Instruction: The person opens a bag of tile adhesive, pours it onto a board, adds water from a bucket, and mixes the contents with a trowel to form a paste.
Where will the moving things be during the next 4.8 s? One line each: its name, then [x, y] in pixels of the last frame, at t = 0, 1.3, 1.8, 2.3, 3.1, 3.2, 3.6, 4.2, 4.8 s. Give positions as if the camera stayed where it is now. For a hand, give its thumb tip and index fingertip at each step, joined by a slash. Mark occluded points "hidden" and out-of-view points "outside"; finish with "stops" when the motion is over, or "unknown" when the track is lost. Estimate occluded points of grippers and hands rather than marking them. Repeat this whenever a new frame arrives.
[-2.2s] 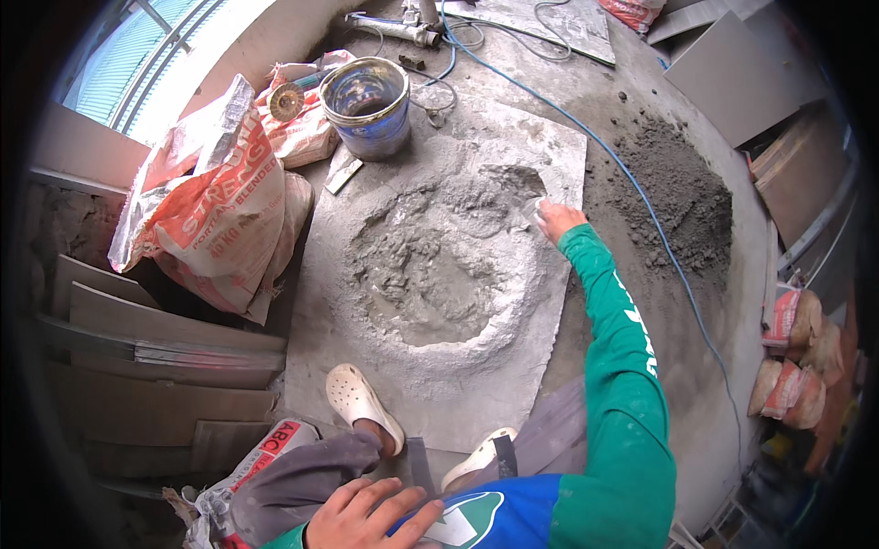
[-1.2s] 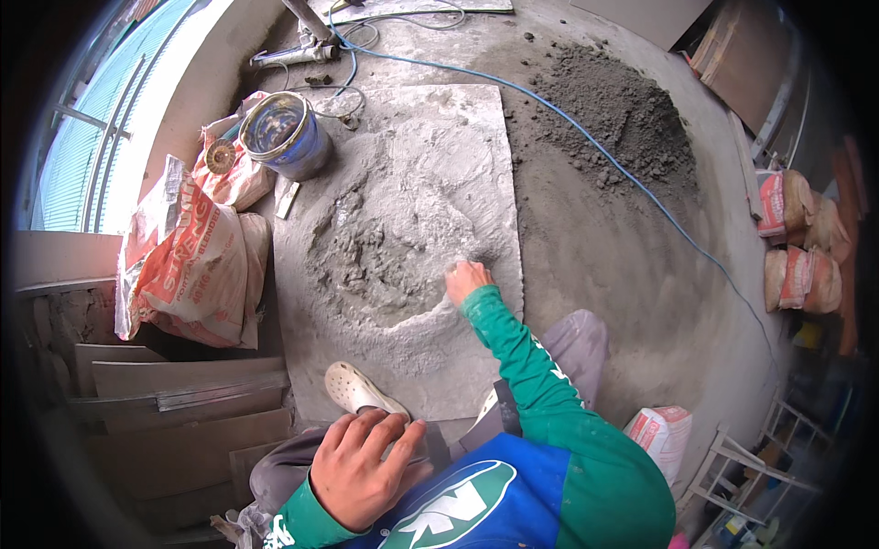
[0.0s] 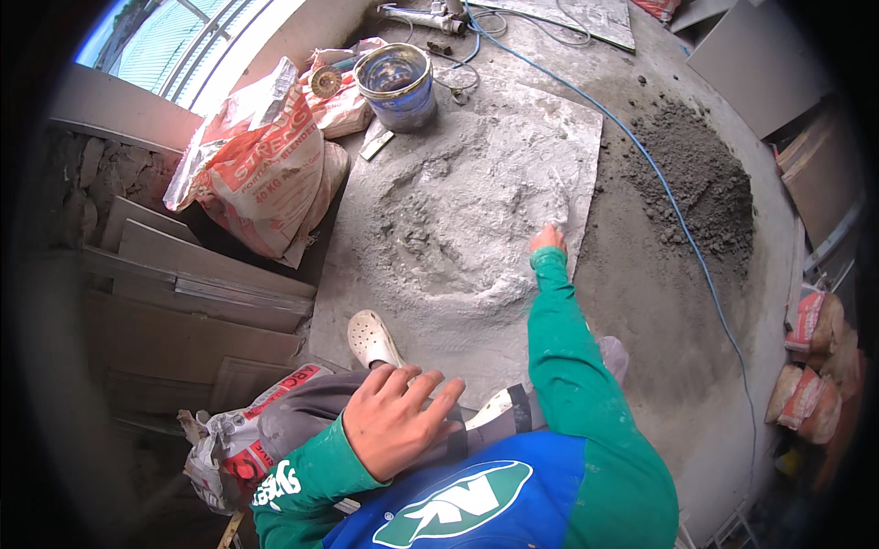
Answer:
pointed trowel with yellow-orange handle: [556, 209] [567, 260] [527, 280] [466, 276] [455, 339] [451, 360] [449, 297] [491, 320] [514, 349]
left hand: [445, 429]/[458, 385] [403, 377]/[417, 327] [420, 397]/[430, 350] [414, 410]/[411, 368] [390, 425]/[380, 382] [386, 427]/[376, 386] [390, 430]/[377, 390] [396, 430]/[389, 392] [402, 435]/[398, 394]
right hand: [541, 229]/[551, 220] [538, 283]/[550, 276] [499, 309]/[514, 302] [442, 305]/[461, 294] [482, 350]/[493, 340] [474, 359]/[486, 353] [470, 298]/[487, 300] [518, 315]/[526, 312] [543, 340]/[543, 335]

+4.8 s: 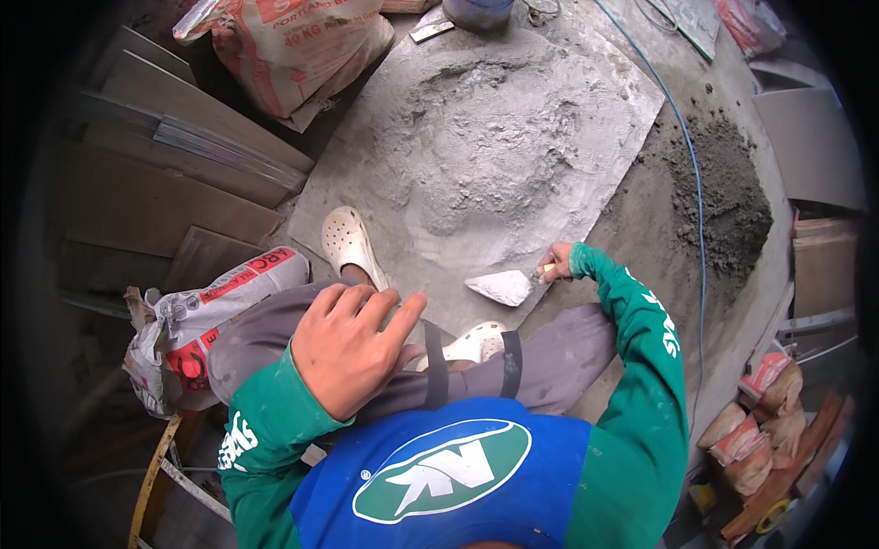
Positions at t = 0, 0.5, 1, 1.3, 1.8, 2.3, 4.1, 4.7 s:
pointed trowel with yellow-orange handle: [512, 283] [515, 192] [473, 217] [470, 195] [409, 190] [354, 178] [579, 176] [588, 172]
left hand: [405, 352]/[419, 298] [404, 351]/[419, 299] [401, 360]/[413, 305] [400, 360]/[406, 304] [414, 359]/[422, 300] [408, 354]/[421, 296] [502, 200]/[500, 163] [427, 47]/[416, 34]
right hand: [545, 282]/[545, 278] [553, 209]/[559, 211] [496, 220]/[508, 224] [501, 211]/[510, 217] [428, 203]/[436, 213] [363, 196]/[367, 200] [558, 214]/[561, 202] [578, 187]/[588, 183]

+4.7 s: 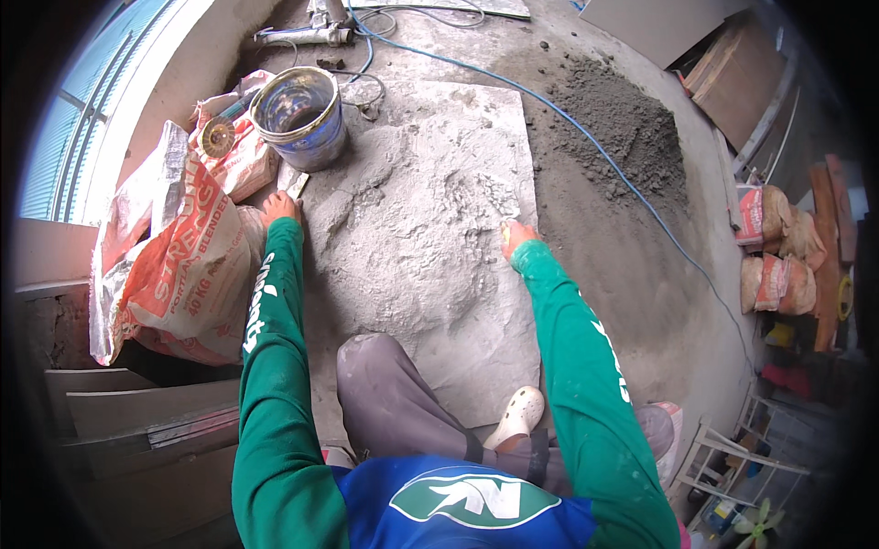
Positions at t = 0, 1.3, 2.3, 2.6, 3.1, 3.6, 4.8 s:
pointed trowel with yellow-orange handle: [504, 220] [504, 232] [487, 240] [482, 235] [491, 276] [494, 278] [519, 262]
small flat rectangular metal scraper: [297, 187] [499, 249] [539, 284] [551, 279] [492, 207] [497, 225] [557, 263]
left hand: [299, 203]/[281, 197] [501, 258]/[501, 261] [512, 289]/[487, 278] [501, 286]/[477, 278] [497, 321]/[482, 323] [499, 322]/[486, 323] [506, 296]/[519, 299]
right hand: [505, 241]/[510, 229] [521, 277]/[521, 261] [535, 287]/[531, 273] [544, 279]/[543, 263] [495, 208]/[490, 195] [500, 231]/[496, 219] [548, 269]/[553, 259]

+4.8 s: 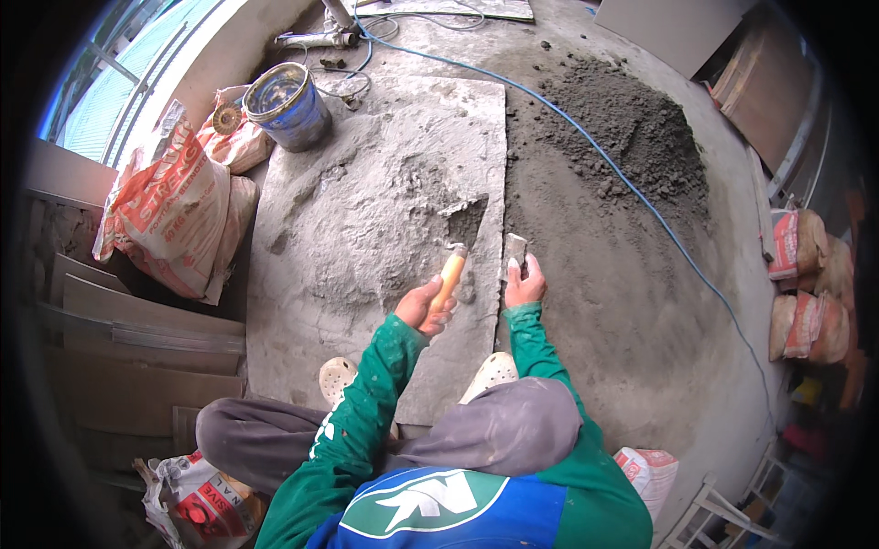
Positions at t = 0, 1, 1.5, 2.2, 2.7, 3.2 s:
pointed trowel with yellow-orange handle: [460, 242] [463, 252] [457, 249] [453, 248] [417, 207] [406, 206]
small flat rectangular metal scraper: [515, 253] [475, 229] [496, 204] [473, 261] [474, 239] [455, 125]
left hand: [439, 275]/[459, 284] [447, 273]/[466, 282] [436, 273]/[456, 283] [432, 276]/[450, 284] [401, 250]/[419, 255] [401, 250]/[414, 263]
right hand: [510, 261]/[520, 253] [466, 246]/[465, 233] [494, 212]/[499, 200] [476, 266]/[481, 254] [470, 253]/[480, 242] [468, 164]/[467, 169]

